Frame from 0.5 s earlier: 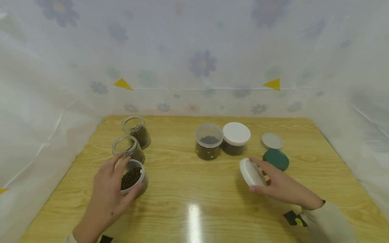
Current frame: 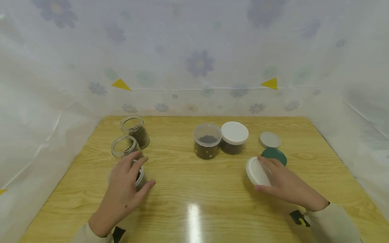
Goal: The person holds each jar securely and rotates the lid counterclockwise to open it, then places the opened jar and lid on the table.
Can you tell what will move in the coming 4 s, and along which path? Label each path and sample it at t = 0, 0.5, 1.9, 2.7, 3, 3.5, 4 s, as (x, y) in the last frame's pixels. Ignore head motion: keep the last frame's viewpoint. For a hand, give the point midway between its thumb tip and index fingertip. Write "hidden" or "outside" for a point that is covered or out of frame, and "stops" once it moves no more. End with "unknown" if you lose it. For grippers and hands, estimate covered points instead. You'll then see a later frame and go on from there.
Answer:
white plastic lid: (258, 173) (266, 176) (269, 179) (280, 181) stops
left hand: (153, 170) (154, 172) (162, 174) (185, 167) (187, 164) (192, 156) (197, 148)
right hand: (258, 171) (266, 178) (268, 180) (268, 174) (254, 169) (243, 161) (237, 161)

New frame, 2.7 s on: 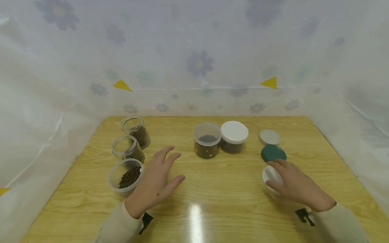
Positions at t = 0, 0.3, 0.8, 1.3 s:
left hand: (184, 166) (187, 163) (192, 155) (196, 148)
right hand: (267, 173) (253, 168) (242, 160) (236, 160)

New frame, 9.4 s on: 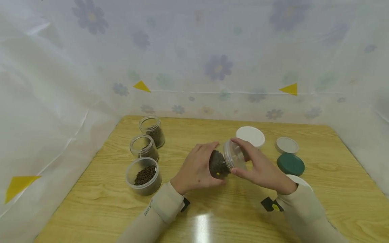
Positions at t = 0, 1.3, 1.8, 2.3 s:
right hand: (233, 153) (234, 152) (234, 153) (239, 148)

